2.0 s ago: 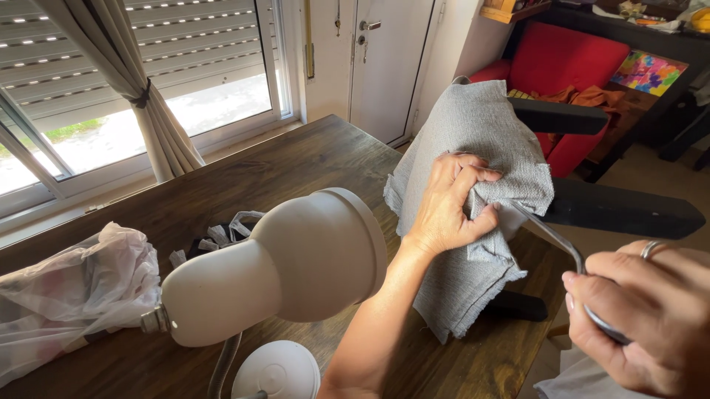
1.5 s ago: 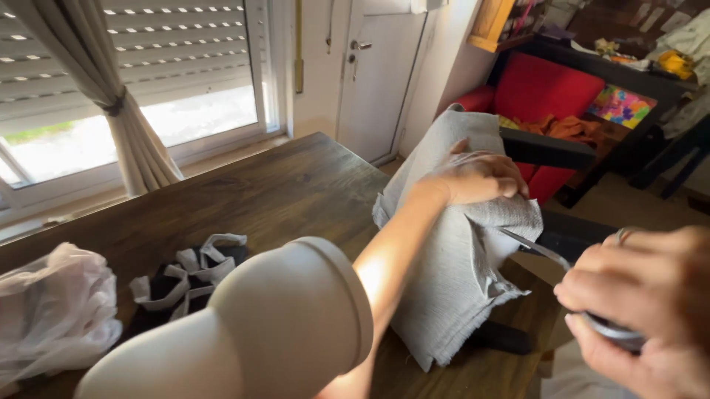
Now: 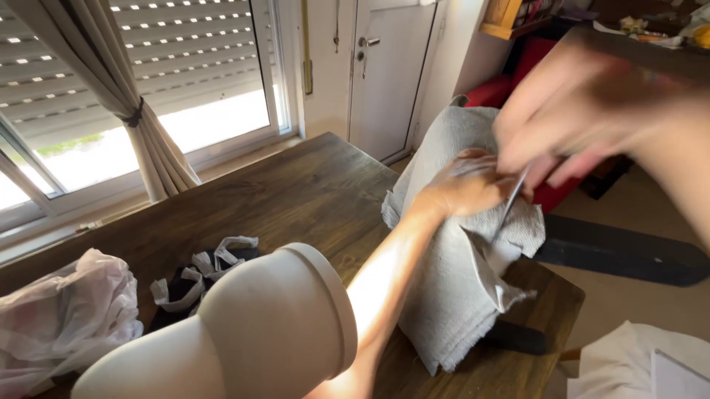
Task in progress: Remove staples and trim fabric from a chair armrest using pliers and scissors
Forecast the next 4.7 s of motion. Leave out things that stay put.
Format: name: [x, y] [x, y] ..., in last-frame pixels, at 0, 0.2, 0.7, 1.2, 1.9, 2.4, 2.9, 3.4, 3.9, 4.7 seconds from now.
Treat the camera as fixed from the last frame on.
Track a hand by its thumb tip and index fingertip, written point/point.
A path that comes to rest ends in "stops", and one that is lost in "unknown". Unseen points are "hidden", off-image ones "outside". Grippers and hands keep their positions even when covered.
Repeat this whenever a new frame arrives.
metal scissors with black handles: [519, 183] [551, 197] [581, 248] [599, 293] [544, 155] [550, 135] [575, 152] [607, 170] [554, 245] [575, 294]
left hand: [512, 188]/[518, 202] [506, 189]/[513, 200] [504, 187]/[532, 200] [515, 188]/[525, 196] [515, 194]/[514, 201] [516, 194]/[521, 203] [506, 192]/[509, 201] [459, 254]/[464, 199] [468, 249]/[467, 203] [525, 172]/[535, 188]
right hand: [498, 177]/[513, 194] [546, 168]/[574, 193] [583, 265]/[607, 268] [587, 307]/[609, 316] [544, 139]/[568, 153] [560, 102]/[563, 116] [609, 115]/[616, 128] [620, 161]/[615, 173] [554, 254]/[569, 252] [482, 302]/[489, 287]

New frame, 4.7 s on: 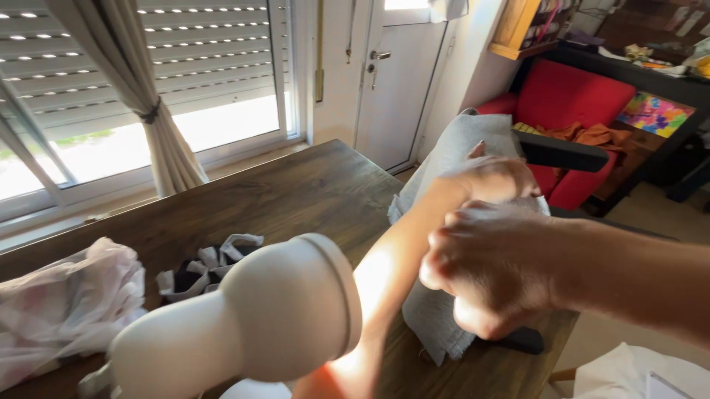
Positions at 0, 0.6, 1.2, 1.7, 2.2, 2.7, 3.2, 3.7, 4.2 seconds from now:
metal scissors with black handles: [567, 285] [582, 324] [673, 360] [694, 392] [659, 357] [616, 350] [506, 307] [465, 256] [454, 196]
chair part with gray fabric and black arms: [466, 222] [482, 234] [469, 265] [478, 273] [478, 279] [465, 269] [449, 262] [441, 260] [441, 260]
left hand: [528, 182]/[537, 197] [580, 223]/[535, 240] [611, 233]/[541, 248] [509, 318]/[531, 261] [510, 310]/[511, 268] [468, 292]/[472, 253] [445, 275]/[451, 238] [446, 274]/[444, 237] [448, 275]/[445, 240]
right hand: [482, 295]/[489, 280] [586, 343]/[611, 358] [678, 389]/[699, 386] outside [671, 390]/[688, 395] [628, 384]/[647, 390] [514, 355]/[535, 361] [448, 285]/[507, 252] [448, 187]/[489, 185]

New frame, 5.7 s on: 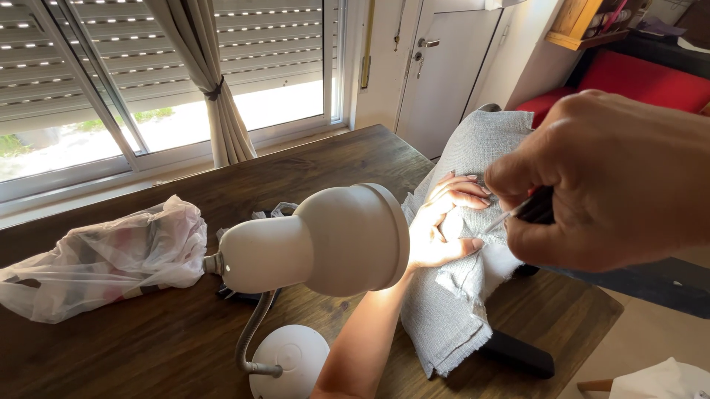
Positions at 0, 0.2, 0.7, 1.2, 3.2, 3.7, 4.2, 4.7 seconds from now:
metal scissors with black handles: [521, 208] [531, 271] [526, 145] [547, 187] outside stops
yellow-handled pliers: hidden hidden hidden hidden outside [503, 294] [499, 279] [490, 291]
left hand: [483, 242]/[484, 208] [483, 242]/[485, 208] [479, 240]/[482, 205] [483, 244]/[486, 210] [487, 238]/[496, 201] stops
right hand: [508, 224]/[543, 217] [521, 261]/[559, 247] [536, 112]/[546, 127] [608, 193]/[652, 180] outside [509, 321]/[495, 310] [503, 298]/[484, 290] [514, 294]/[474, 313]

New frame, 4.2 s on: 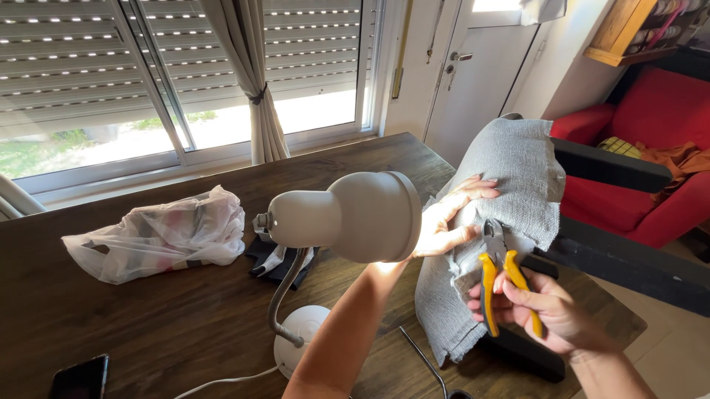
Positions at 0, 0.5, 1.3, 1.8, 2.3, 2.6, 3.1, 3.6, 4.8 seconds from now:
yellow-handled pliers: [501, 272] [489, 276] [480, 277] [488, 326] outside outside [514, 291] [505, 283] [507, 294]
left hand: [481, 231]/[496, 194] [479, 232]/[494, 198] [479, 232]/[495, 197] [464, 244]/[470, 207] [411, 386]/[417, 370] [357, 385]/[355, 391] [458, 288]/[450, 256] [486, 231]/[493, 208] [485, 229]/[490, 206]
right hand: [504, 289]/[487, 281] [510, 280]/[473, 296] [494, 276]/[457, 278] [502, 344]/[466, 348] outside outside [515, 297]/[491, 293] [512, 284]/[482, 283] [499, 295]/[471, 284]

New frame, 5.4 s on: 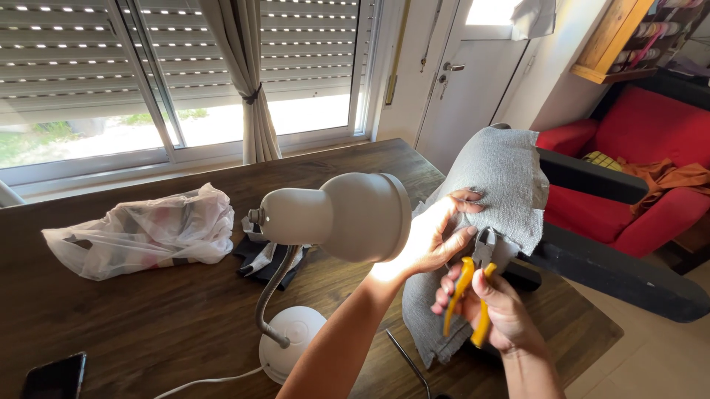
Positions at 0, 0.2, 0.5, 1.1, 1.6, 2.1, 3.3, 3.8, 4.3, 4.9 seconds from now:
yellow-handled pliers: [475, 279] [486, 279] [506, 268] [498, 281] [493, 318] outside [528, 292] [520, 294] [516, 281] [523, 287]
left hand: [472, 230]/[478, 209] [475, 229]/[480, 210] [475, 231]/[479, 211] [476, 230]/[484, 210] [476, 291]/[455, 264] [387, 364]/[384, 382] [505, 239]/[502, 211] [499, 238]/[493, 211] stops
right hand: [479, 277]/[453, 280] [472, 273]/[462, 286] [492, 280]/[508, 287] [485, 276]/[492, 290] [481, 326]/[488, 317] outside [514, 297]/[505, 311] [512, 290]/[494, 288] [507, 286]/[520, 290] [508, 289]/[520, 304]

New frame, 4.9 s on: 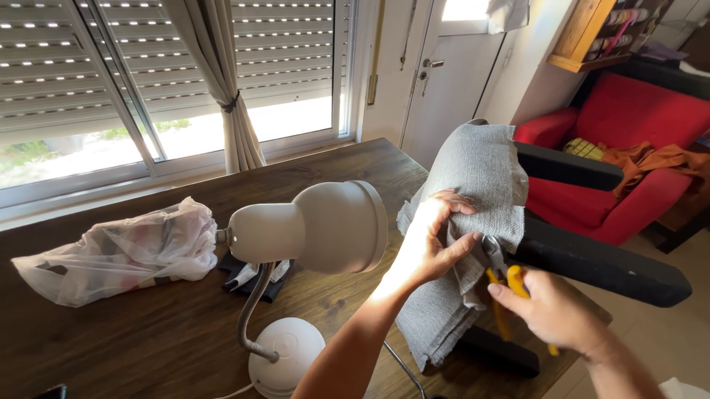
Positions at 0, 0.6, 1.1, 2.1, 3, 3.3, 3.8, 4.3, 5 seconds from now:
yellow-handled pliers: [508, 286] [528, 285] [529, 263] [520, 284] [562, 263] [553, 251] [550, 264] [545, 259] outside
left hand: [477, 237]/[471, 213] [474, 238]/[470, 214] [474, 243]/[467, 219] [473, 240]/[467, 217] [481, 242]/[467, 215] [479, 243]/[467, 214] [473, 243]/[462, 215] [473, 243]/[461, 217] [493, 241]/[502, 245]
right hand: [493, 288]/[506, 303] [498, 278]/[519, 303] [563, 257]/[559, 269] [490, 277]/[510, 304] [551, 283]/[574, 269] [563, 274]/[574, 257] [535, 275]/[557, 275] [559, 241]/[560, 263] outside

